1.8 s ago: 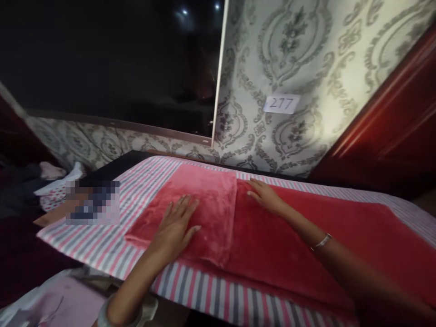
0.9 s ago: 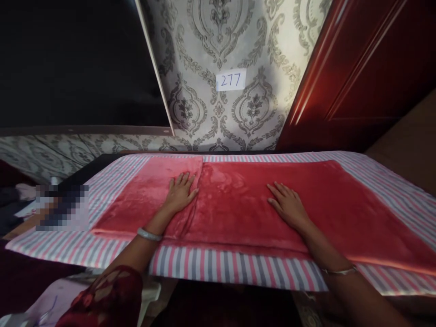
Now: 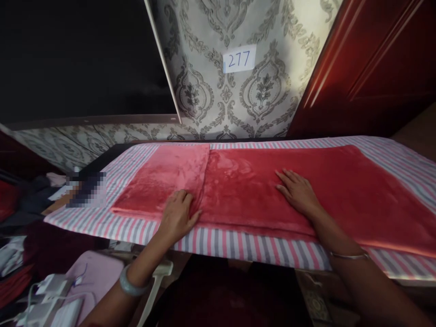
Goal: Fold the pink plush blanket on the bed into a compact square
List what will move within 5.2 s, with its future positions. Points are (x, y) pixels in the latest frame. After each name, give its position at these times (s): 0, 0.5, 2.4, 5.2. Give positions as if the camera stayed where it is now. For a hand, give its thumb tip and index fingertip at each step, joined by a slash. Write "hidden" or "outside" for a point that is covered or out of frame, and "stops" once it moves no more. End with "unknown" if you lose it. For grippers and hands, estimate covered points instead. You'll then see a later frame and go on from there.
pink plush blanket: (252, 189) (252, 189) (237, 175) (238, 185)
left hand: (200, 210)/(194, 203) (200, 208)/(200, 209) unknown
right hand: (277, 184)/(275, 173) (275, 185)/(274, 173) (418, 200)/(420, 200) (398, 185)/(395, 189)

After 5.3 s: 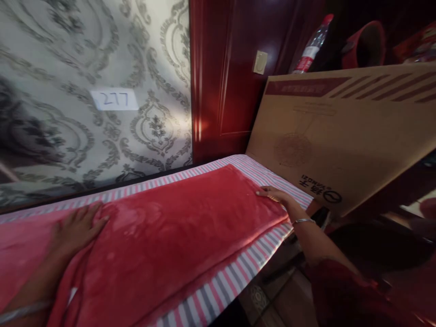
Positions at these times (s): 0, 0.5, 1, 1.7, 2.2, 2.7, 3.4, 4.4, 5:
pink plush blanket: (157, 241) (131, 268) (110, 275) (111, 286) (95, 288) (91, 297) (88, 285) (87, 292) (90, 288)
left hand: (103, 213)/(98, 205) (129, 203)/(132, 203) (154, 207)/(148, 194) (149, 215)/(152, 192) (121, 225)/(125, 206) unknown
right hand: (256, 194)/(256, 195) (193, 190)/(192, 187) (155, 291)/(141, 262) (153, 280)/(143, 277) unknown

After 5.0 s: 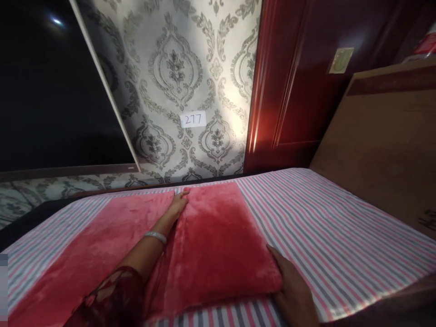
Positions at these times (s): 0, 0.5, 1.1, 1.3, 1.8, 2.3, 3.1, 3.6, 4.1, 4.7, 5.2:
pink plush blanket: (170, 250) (173, 252) (169, 258) (170, 261) (168, 256) (172, 251) (172, 239) (171, 240) (169, 243) (165, 255) (165, 255)
left hand: (190, 200)/(190, 190) (191, 209)/(187, 194) (188, 226)/(186, 206) (189, 231)/(184, 208) (187, 225)/(184, 205) (192, 194)/(190, 186) (185, 194)/(186, 184) (182, 198)/(183, 191) (181, 196)/(180, 187) (207, 234)/(203, 212) (205, 294)/(208, 251)
right hand: (275, 277)/(271, 248) (275, 277)/(270, 246) (277, 277)/(270, 246) (276, 276)/(270, 246) (276, 279)/(269, 248) (274, 277)/(268, 248) (233, 187)/(236, 184) (230, 190)/(233, 188) (232, 191)/(235, 184) (222, 221)/(222, 206) (258, 273)/(249, 245)

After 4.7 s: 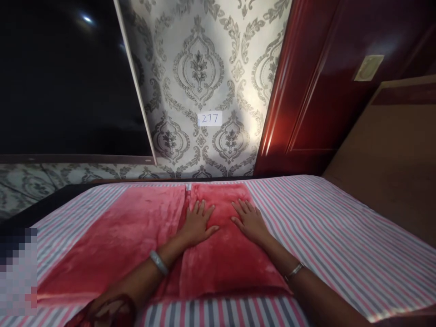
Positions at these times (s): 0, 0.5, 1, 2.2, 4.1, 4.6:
pink plush blanket: (185, 241) (185, 241) (185, 241) (178, 244) (153, 226) (164, 227)
left hand: (217, 227)/(213, 206) (215, 281)/(219, 242) (188, 269)/(195, 248) (63, 275)/(63, 275) (48, 288)/(47, 258) (65, 284)/(54, 270)
right hand: (232, 216)/(232, 203) (266, 268)/(259, 242) (283, 255)/(275, 239) (169, 204)/(164, 193) (117, 201)/(116, 191) (124, 204)/(106, 205)

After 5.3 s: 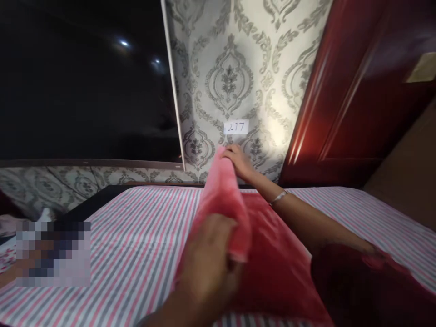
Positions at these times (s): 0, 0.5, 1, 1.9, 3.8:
pink plush blanket: (238, 241) (247, 240) (249, 242) (261, 243) (248, 209)
left hand: (232, 247)/(234, 233) (303, 293)/(312, 287) (337, 309)/(333, 288) (231, 222)/(213, 211) (199, 211)/(196, 204)
right hand: (223, 161)/(220, 161) (287, 208)/(280, 202) (287, 211)/(283, 199) (302, 226)/(288, 216) (323, 255)/(307, 236)

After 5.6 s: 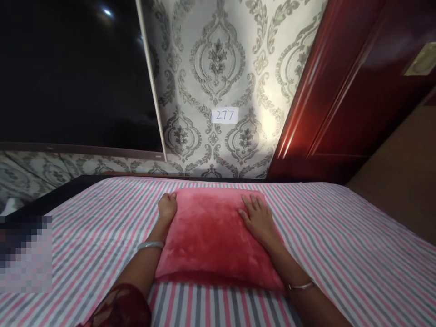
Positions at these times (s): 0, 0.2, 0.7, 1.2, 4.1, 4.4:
left hand: (177, 193)/(176, 195) (176, 193)/(178, 197) (176, 230)/(176, 230) (160, 256)/(162, 245) (181, 196)/(175, 205) (183, 210)/(177, 216)
right hand: (239, 210)/(243, 198) (239, 209)/(243, 197) (289, 239)/(281, 228) (299, 269)/(299, 275) (268, 217)/(274, 219) (287, 224)/(278, 224)

